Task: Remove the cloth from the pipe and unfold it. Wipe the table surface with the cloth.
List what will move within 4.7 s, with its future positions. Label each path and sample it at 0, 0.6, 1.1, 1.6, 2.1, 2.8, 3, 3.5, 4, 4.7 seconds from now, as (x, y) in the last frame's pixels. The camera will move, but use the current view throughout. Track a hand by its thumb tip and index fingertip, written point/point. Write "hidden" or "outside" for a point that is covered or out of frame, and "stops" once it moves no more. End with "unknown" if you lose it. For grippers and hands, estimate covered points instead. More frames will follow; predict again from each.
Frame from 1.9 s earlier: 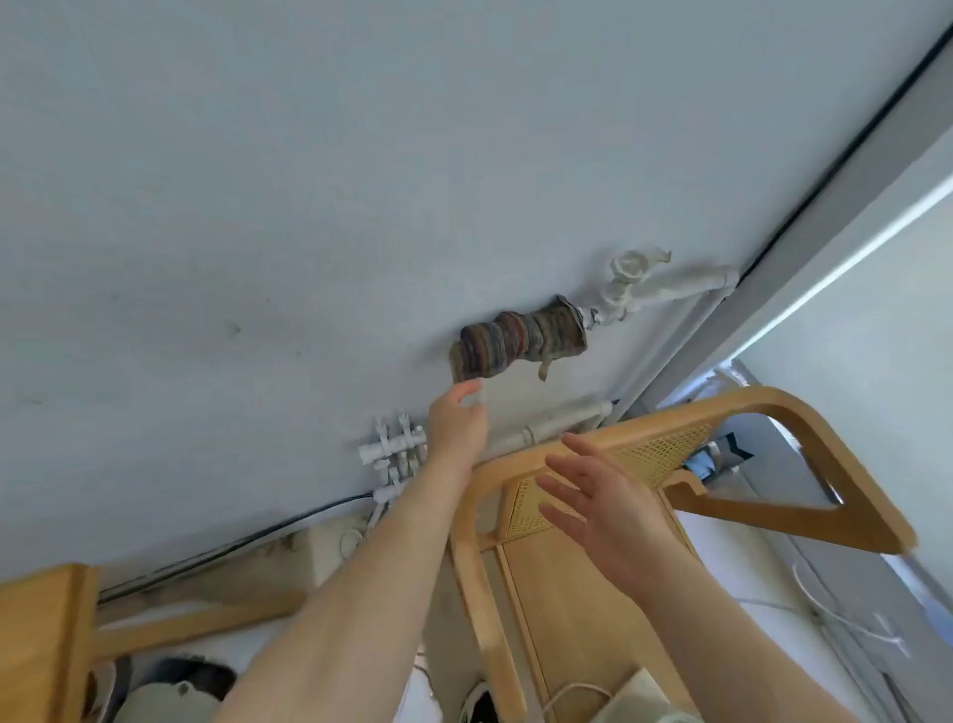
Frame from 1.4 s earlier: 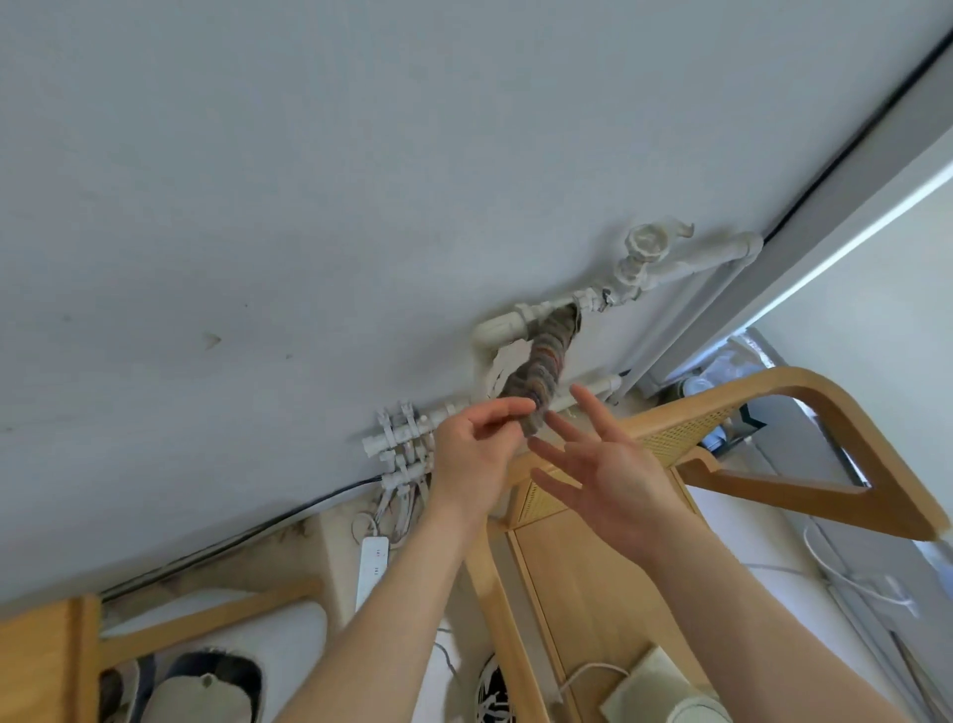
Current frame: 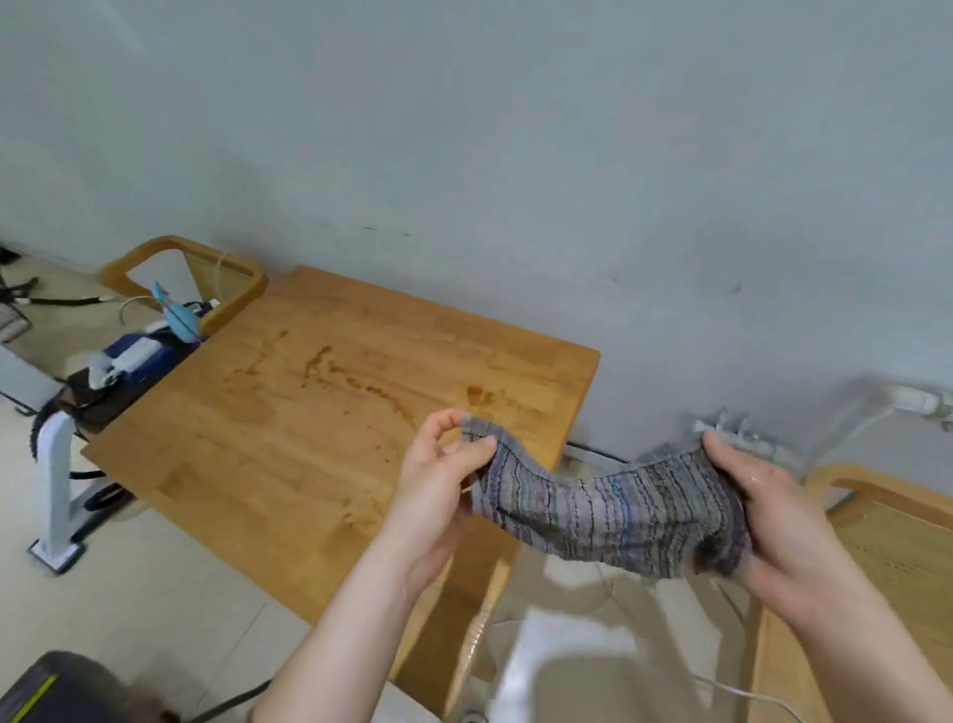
gray striped cloth: (608, 514) (415, 556) (415, 611) (409, 600) (273, 532) (217, 493) (207, 487) (165, 433) (171, 458) (178, 457)
left hand: (495, 447)/(480, 425) (347, 514)/(351, 502) (331, 605)/(350, 586) (284, 561)/(297, 550) (194, 546)/(218, 535) (154, 521)/(178, 515) (155, 523)/(177, 514) (89, 456)/(70, 447) (109, 434)/(112, 424) (112, 425)/(113, 423)
right hand: (693, 439)/(656, 459) (482, 482)/(459, 493) (472, 571)/(464, 552) (387, 676)/(377, 635) (237, 553)/(242, 525) (187, 509)/(185, 494) (177, 507)/(172, 493) (137, 438)/(132, 420) (140, 475)/(143, 459) (149, 477)/(147, 460)

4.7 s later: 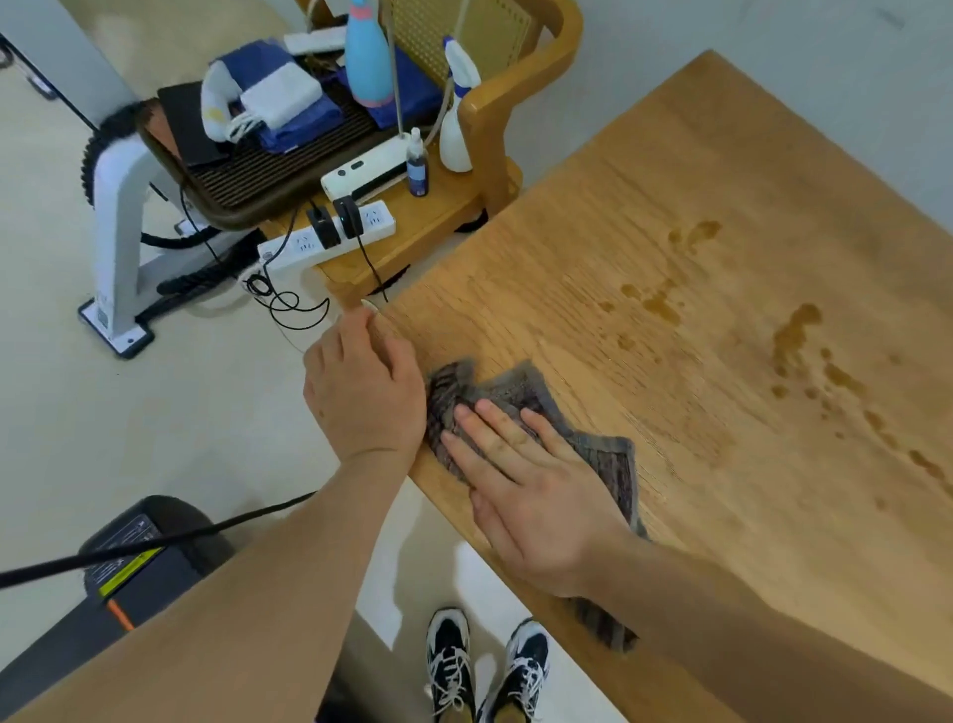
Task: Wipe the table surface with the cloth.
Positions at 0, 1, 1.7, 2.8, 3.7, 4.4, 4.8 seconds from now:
gray striped cloth: (542, 477) (621, 264) (682, 231) (731, 176) (687, 158) (777, 212) (705, 180)
left hand: (385, 334)/(366, 310) (402, 335)/(374, 310) (490, 266)/(465, 235) (607, 145)/(585, 159) (596, 146)/(584, 156) (600, 140)/(588, 153) (595, 174)/(597, 132)
right hand: (479, 496)/(452, 437) (572, 222)/(574, 176) (642, 179)/(665, 145) (707, 115)/(721, 90) (661, 101)/(679, 76) (753, 156)/(771, 129) (686, 110)/(713, 95)

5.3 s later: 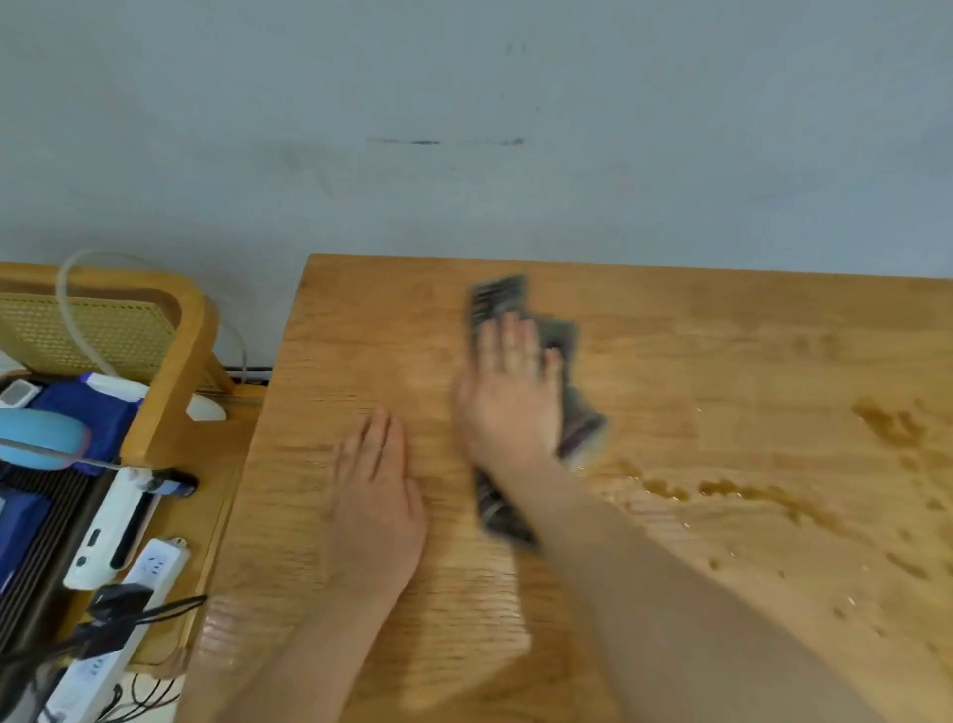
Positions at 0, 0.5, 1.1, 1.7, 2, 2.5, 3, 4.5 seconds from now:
gray striped cloth: (523, 405) (555, 464) (582, 446) (554, 431) (518, 440) (450, 385) (411, 340) (470, 572)
left hand: (389, 471)/(384, 417) (400, 475)/(390, 421) (435, 481)/(432, 429) (433, 477)/(431, 437) (430, 478)/(430, 436) (369, 410)/(370, 372) (375, 418)/(368, 386) (371, 419)/(382, 386)
right hand: (470, 367)/(496, 325) (499, 421)/(519, 371) (528, 412)/(545, 364) (509, 388)/(524, 343) (466, 418)/(461, 371) (388, 352)/(390, 305) (355, 310)/(352, 274) (417, 520)/(439, 461)

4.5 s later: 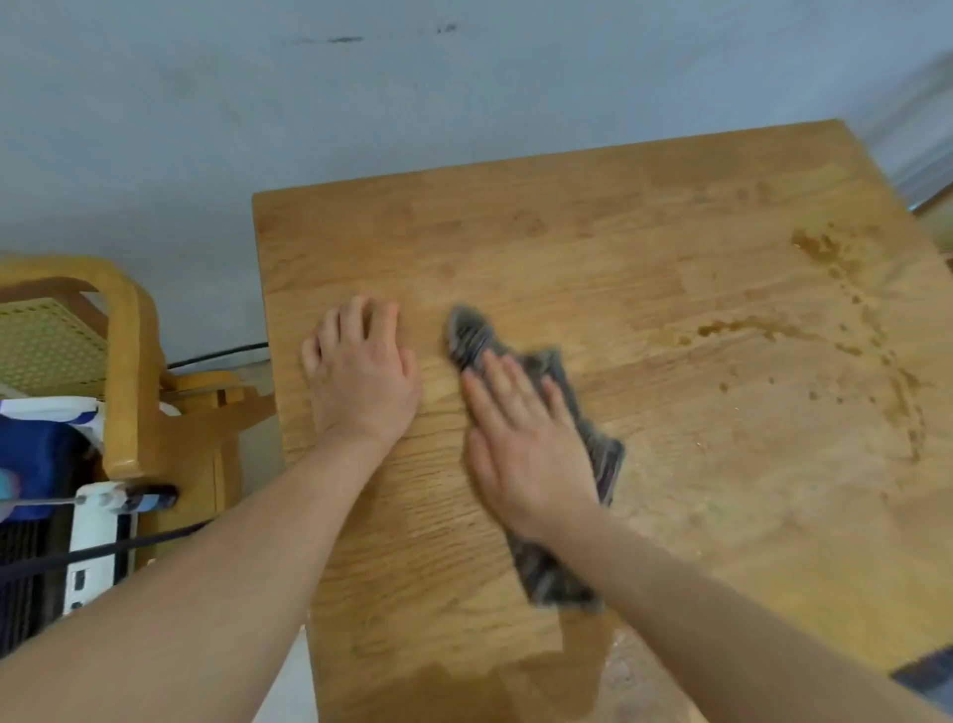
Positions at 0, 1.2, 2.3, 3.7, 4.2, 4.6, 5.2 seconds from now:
gray striped cloth: (539, 455) (707, 586) (685, 539) (688, 483) (725, 455) (675, 410) (622, 378)
left hand: (394, 349)/(390, 317) (512, 463)/(500, 410) (514, 465)/(502, 408) (562, 403)/(537, 346) (561, 404)/(534, 354) (562, 410)/(533, 363) (523, 352)/(490, 311)
right hand: (476, 427)/(474, 371) (654, 545)/(643, 482) (623, 501)/(621, 439) (641, 422)/(661, 378) (665, 426)/(659, 371) (620, 384)/(611, 333) (567, 368)/(534, 330)

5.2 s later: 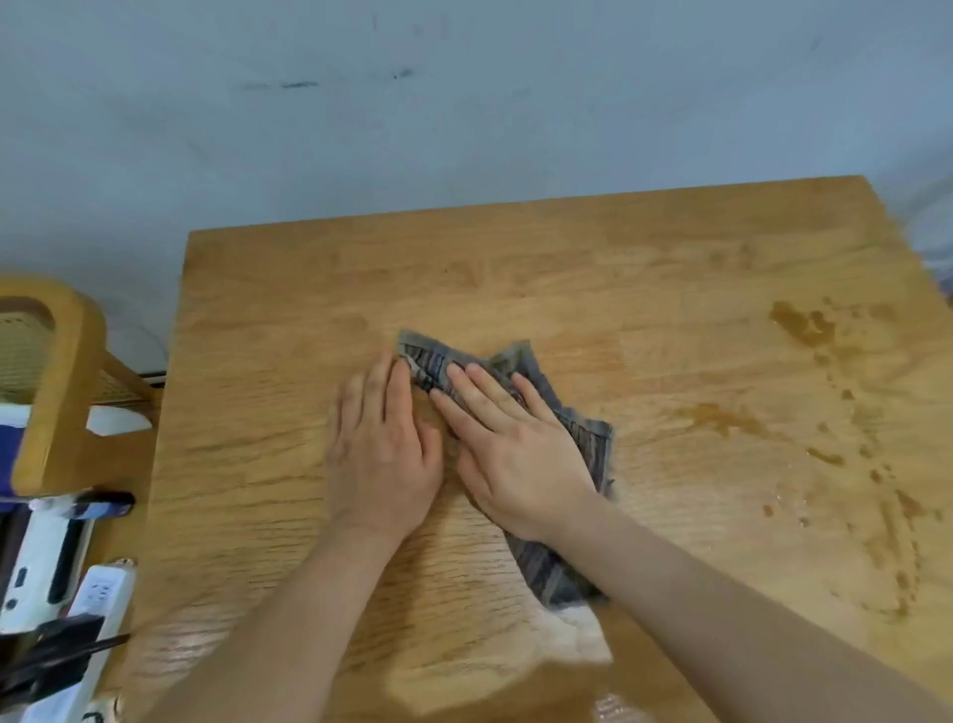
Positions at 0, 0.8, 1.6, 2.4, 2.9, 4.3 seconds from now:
gray striped cloth: (527, 459) (519, 436) (553, 306) (534, 267) (624, 324) (541, 394)
left hand: (417, 418)/(396, 368) (419, 420)/(407, 397) (417, 418)/(415, 387) (423, 418)/(417, 374) (480, 376)/(463, 344) (471, 377)/(464, 371)
right hand: (459, 443)/(442, 393) (454, 432)/(428, 387) (500, 268)/(508, 224) (480, 221)/(486, 185) (564, 293)/(563, 256) (488, 331)/(476, 301)

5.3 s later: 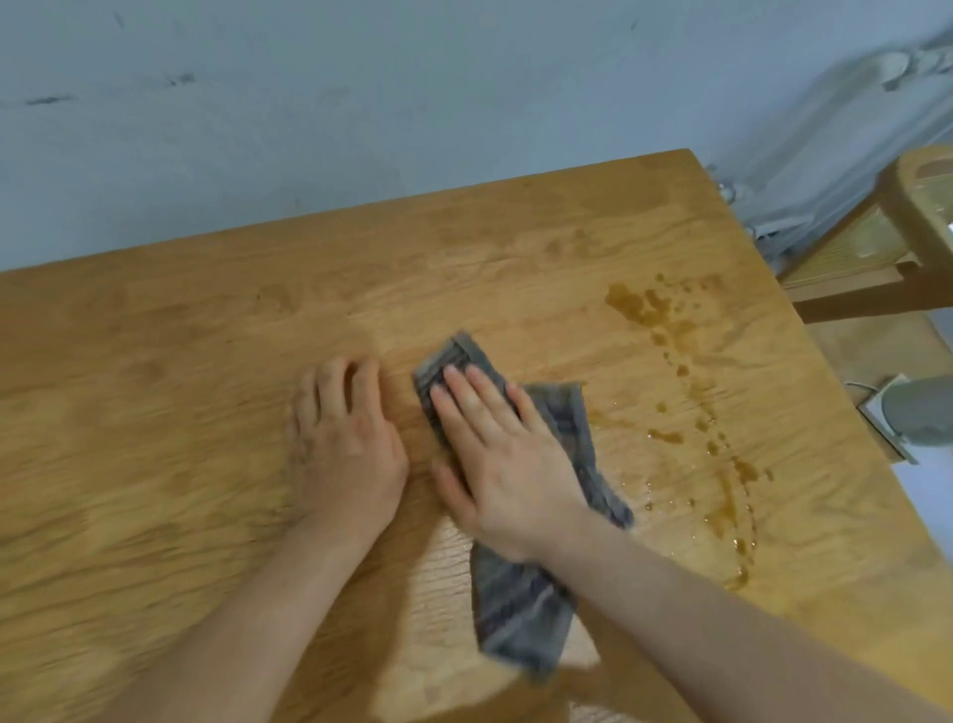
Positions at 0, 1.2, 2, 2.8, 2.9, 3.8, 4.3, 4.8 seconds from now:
gray striped cloth: (518, 499) outside outside outside (736, 718) (734, 716) (733, 657) (874, 624)
left hand: (371, 427)/(361, 368) (419, 459)/(445, 420) (491, 605)/(484, 520) (485, 605)/(485, 526) (485, 602)/(482, 521) (496, 625)/(504, 533) (516, 610)/(549, 539) (651, 575)/(652, 517)
right hand: (435, 453)/(445, 386) (580, 670)/(591, 596) (605, 638)/(642, 574) (712, 652)/(718, 570) (741, 632)/(773, 573) (743, 640)/(779, 578) (744, 575)/(782, 527) (871, 541)/(903, 498)

